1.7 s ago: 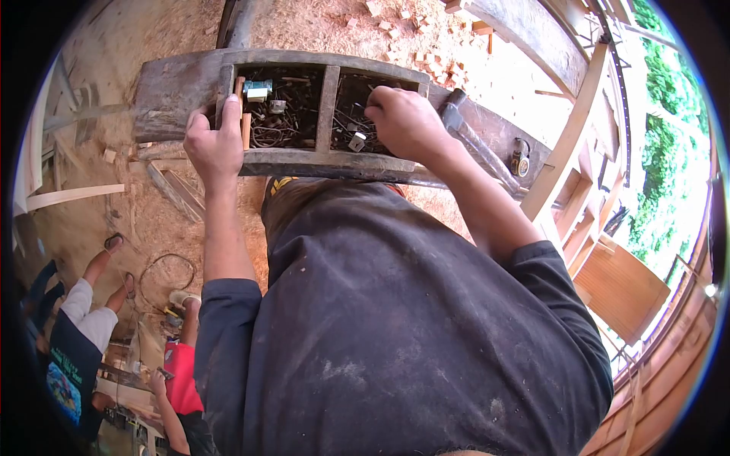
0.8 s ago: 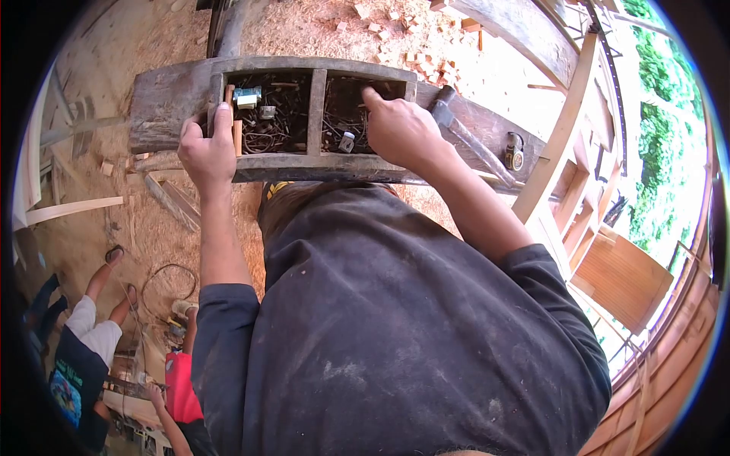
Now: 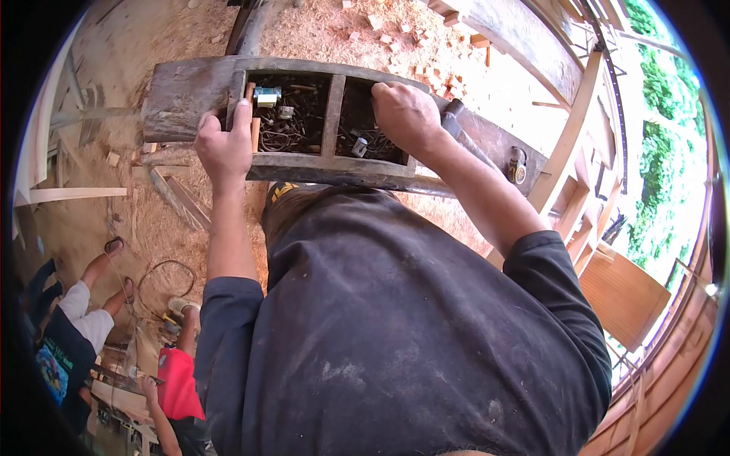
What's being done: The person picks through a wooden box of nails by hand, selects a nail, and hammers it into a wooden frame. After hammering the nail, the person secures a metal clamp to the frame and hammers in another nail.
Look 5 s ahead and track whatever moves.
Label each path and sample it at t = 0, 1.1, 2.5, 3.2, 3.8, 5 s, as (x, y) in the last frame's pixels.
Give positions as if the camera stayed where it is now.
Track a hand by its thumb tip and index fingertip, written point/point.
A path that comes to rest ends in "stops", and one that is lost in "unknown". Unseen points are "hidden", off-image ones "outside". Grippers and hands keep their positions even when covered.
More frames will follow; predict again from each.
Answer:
right hand: (381, 96)/(384, 100) (381, 110)/(383, 116) (405, 123)/(400, 107) (398, 115)/(393, 111) (385, 101)/(385, 103) (392, 122)/(375, 112)

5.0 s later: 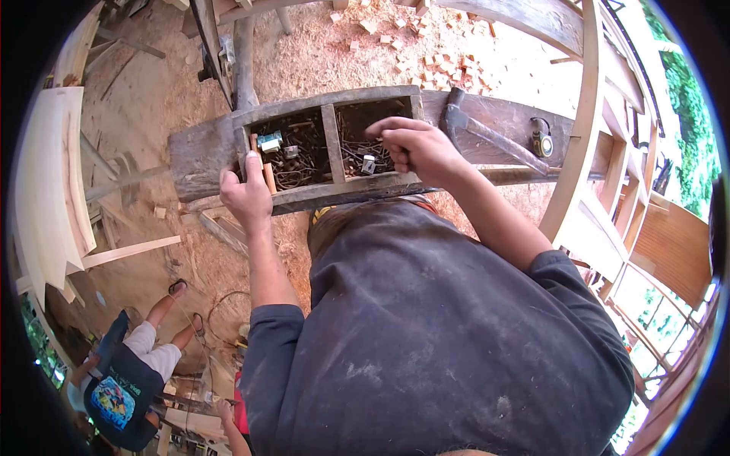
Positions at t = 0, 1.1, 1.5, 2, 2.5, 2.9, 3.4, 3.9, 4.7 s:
small bunch of dark nails: hidden hidden hidden hidden (410, 132) hidden hidden hidden (395, 153)
right hand: (389, 134)/(370, 128) (373, 148)/(355, 126) (362, 122)/(363, 117) (362, 110)/(366, 111) (407, 99)/(403, 104) (350, 126)/(353, 121) (361, 130)/(359, 115) (355, 130)/(354, 123) (390, 130)/(388, 135)

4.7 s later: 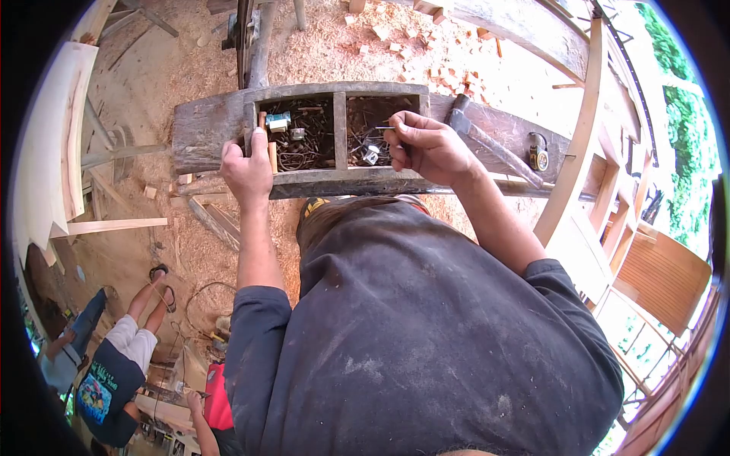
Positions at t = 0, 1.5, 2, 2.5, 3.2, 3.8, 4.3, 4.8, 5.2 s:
small bunch of dark nails: (403, 144) hidden hidden hidden hidden (419, 131) hidden hidden hidden
right hand: (400, 121)/(398, 126) (387, 133)/(386, 132) (378, 134)/(379, 127) (397, 139)/(405, 136) (387, 130)/(381, 125) (425, 107)/(398, 110) (404, 127)/(392, 120) (389, 132)/(386, 128) (413, 160)/(395, 142)

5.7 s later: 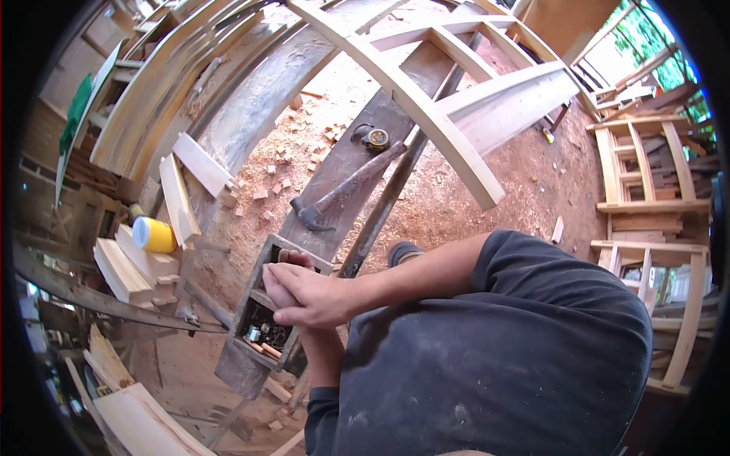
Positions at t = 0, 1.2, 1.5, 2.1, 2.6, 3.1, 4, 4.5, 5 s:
claw hammer with wooden handle: (340, 192) (336, 189) (377, 193) (542, 110) (595, 87) (610, 94) (528, 7) outside outside
left hand: (273, 274)/(289, 254) (320, 177)/(319, 190) (397, 183)/(387, 187) (558, 67)/(551, 70) (599, 100)/(598, 101) (607, 96)/(603, 96) (527, 5)/(527, 3) outside outside
right hand: (279, 308)/(270, 264) (610, 256)/(611, 247) (633, 225)/(627, 232) (634, 212)/(637, 209) (616, 168)/(613, 165) (605, 88)/(605, 90) (530, 8)/(526, 6) outside outside

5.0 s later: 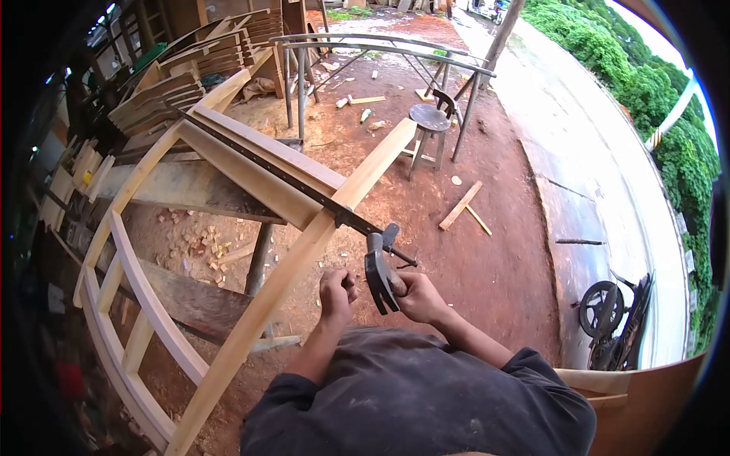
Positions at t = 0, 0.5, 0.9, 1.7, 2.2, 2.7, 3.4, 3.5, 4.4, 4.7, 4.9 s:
claw hammer with wooden handle: (388, 277) (378, 270) (385, 242) (358, 257) (348, 254) (345, 259) (362, 242) (356, 255) (337, 249) (345, 247) (356, 242)
small bunch of dark nails: hidden hidden hidden hidden hidden hidden (302, 204) (302, 203) (300, 199) (300, 197) (313, 222)
left hand: (344, 269)/(351, 274) (368, 271)/(370, 272) (303, 211)/(306, 209) (315, 225)/(317, 222) (316, 226)/(318, 224) (315, 227)/(303, 223) (300, 195)/(301, 201) (303, 196)/(305, 199) (304, 188)/(303, 192) (300, 188)/(301, 192) (313, 217)/(312, 212)
right hand: (386, 292)/(385, 284) (372, 279)/(372, 275) (361, 248)/(368, 229) (341, 286)/(347, 287) (335, 278)/(346, 283) (336, 282)/(345, 282) (322, 265)/(330, 271) (335, 280)/(344, 282) (331, 271)/(344, 276) (339, 266)/(349, 274) (334, 260)/(339, 264)

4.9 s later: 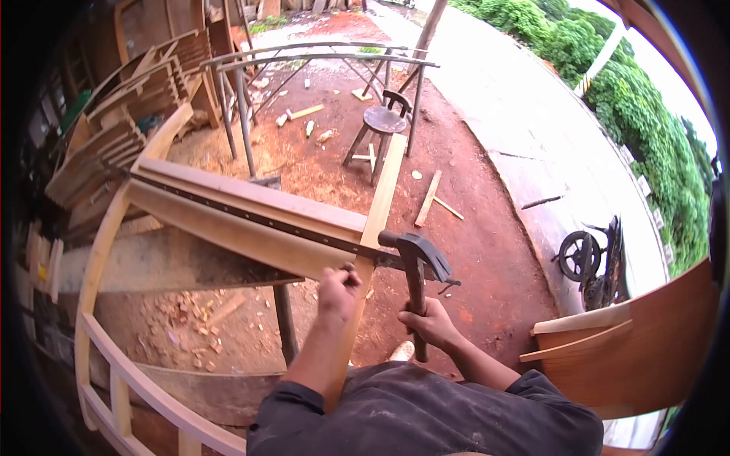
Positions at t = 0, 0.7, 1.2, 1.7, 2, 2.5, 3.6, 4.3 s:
claw hammer with wooden handle: (415, 285) (442, 268) (466, 268) (456, 255) (444, 255) (414, 259) (406, 255) (426, 231)
small bunch of dark nails: (348, 275) (417, 303) (421, 306) hidden hidden hidden hidden hidden
single thin nail: hidden hidden (448, 291) (439, 280) (420, 286) hidden (365, 236) (368, 235)
left hand: (346, 269)/(343, 264) (417, 284)/(427, 272) (421, 287)/(425, 294) (433, 269)/(434, 268) (418, 289)/(416, 282) (392, 288)/(392, 280) (363, 235)/(365, 233) (360, 233)/(365, 232)
right hand: (400, 310)/(403, 312) (430, 291)/(428, 293) (456, 292)/(457, 296) (444, 282)/(447, 285) (424, 280)/(429, 286) (400, 287)/(405, 288) (414, 282)/(417, 278) (430, 270)/(431, 270)

